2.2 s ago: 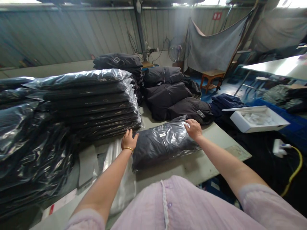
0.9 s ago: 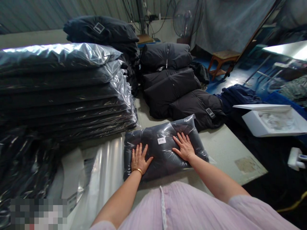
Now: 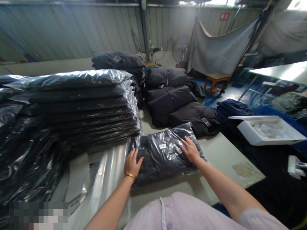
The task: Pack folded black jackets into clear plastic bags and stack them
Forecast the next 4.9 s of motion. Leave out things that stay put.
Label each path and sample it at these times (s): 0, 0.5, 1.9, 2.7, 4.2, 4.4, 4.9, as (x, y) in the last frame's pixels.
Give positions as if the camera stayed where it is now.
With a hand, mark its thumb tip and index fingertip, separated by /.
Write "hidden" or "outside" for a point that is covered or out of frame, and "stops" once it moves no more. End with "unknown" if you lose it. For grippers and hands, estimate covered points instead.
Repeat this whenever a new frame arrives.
black jacket packed in clear plastic bag: (165, 155) (166, 160) (148, 161) outside outside stops
left hand: (142, 157)/(138, 150) (136, 164)/(134, 172) (98, 183)/(103, 166) unknown
right hand: (181, 146)/(182, 140) (198, 155)/(201, 158) (180, 175)/(178, 162) outside (125, 196)/(128, 179) (154, 195)/(154, 176) (169, 198)/(166, 175)

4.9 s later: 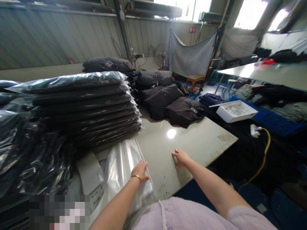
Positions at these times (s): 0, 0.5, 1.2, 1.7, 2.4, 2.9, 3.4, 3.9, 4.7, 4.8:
folded black jacket with hang tag: (185, 111) (185, 111) (185, 111) (185, 111) (184, 114) (184, 127) (180, 137) (181, 135) (182, 132) (182, 132)
left hand: (148, 181)/(147, 164) (149, 177)/(147, 167) (174, 142)/(172, 139) (183, 125)/(180, 126) (180, 129)/(177, 131) (168, 146)/(165, 147) unknown
right hand: (177, 170)/(171, 154) (177, 168)/(171, 154) (192, 135)/(189, 129) (190, 122)/(188, 114) (186, 130)/(183, 125) (188, 133)/(184, 131) (208, 127)/(213, 127) (207, 127)/(209, 127) (186, 136)/(188, 131) (186, 138)/(187, 131)

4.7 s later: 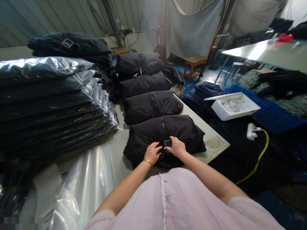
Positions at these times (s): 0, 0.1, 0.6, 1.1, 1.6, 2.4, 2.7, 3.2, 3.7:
left hand: (161, 153)/(163, 148) (161, 154)/(163, 148) (164, 149)/(162, 138) (166, 145)/(168, 144) (164, 143)/(163, 137) (131, 145)/(130, 147) (139, 144)/(134, 144) (135, 148)/(130, 149) (132, 147)/(126, 149)
right hand: (166, 147)/(170, 139) (166, 149)/(168, 138) (173, 143)/(169, 139) (174, 140)/(173, 139) (170, 141)/(169, 136) (196, 134)/(199, 133) (194, 134)/(196, 134) (193, 137)/(197, 136) (193, 139)/(198, 138)

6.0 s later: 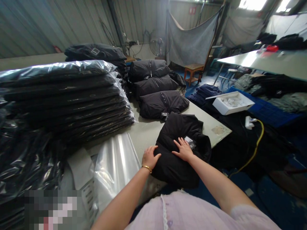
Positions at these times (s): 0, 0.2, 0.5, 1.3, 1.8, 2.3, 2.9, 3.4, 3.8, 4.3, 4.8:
folded black jacket with hang tag: (180, 148) (176, 154) (174, 151) (184, 139) (182, 142) stops
clear plastic bag: hidden hidden (116, 168) (116, 168) (118, 169) (123, 171) (115, 170) stops
left hand: (160, 156)/(159, 149) (158, 166)/(155, 153) (162, 170)/(156, 157) (175, 159)/(170, 150) (121, 162)/(113, 156) (121, 166)/(116, 162) (125, 160)/(131, 158) unknown
right hand: (172, 152)/(174, 140) (171, 160)/(170, 146) (172, 159)/(167, 147) (183, 145)/(176, 137) (169, 141)/(168, 140) (144, 160)/(144, 160) (129, 164)/(127, 160) (130, 167)/(130, 166) (126, 165)/(128, 163) (129, 159)/(130, 162) (133, 156)/(132, 161)

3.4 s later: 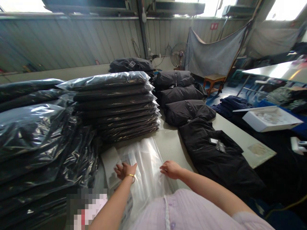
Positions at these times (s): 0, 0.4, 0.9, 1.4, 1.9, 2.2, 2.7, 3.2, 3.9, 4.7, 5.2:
clear plastic bag: (145, 171) (147, 173) (146, 172) (144, 172) (143, 173) (144, 173) (145, 173) (147, 172) (145, 166) (156, 160) (156, 160)
right hand: (161, 172)/(160, 171) (157, 169)/(158, 168) (158, 164)/(159, 167) (161, 160)/(160, 166) (161, 157)/(159, 163) (162, 161)/(160, 158) (148, 163)/(151, 167) unknown

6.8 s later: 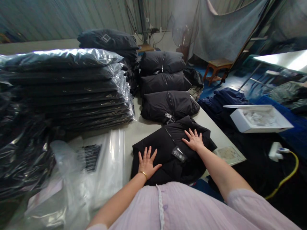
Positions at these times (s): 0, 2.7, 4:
folded black jacket with hang tag: (173, 150) (183, 149) (183, 149)
clear plastic bag: (91, 176) (89, 176) (120, 155)
left hand: (160, 164)/(156, 150) (82, 177)/(85, 167) (127, 169)/(126, 157)
right hand: (183, 139)/(185, 130) (119, 155)/(120, 158) (174, 134)/(172, 136)

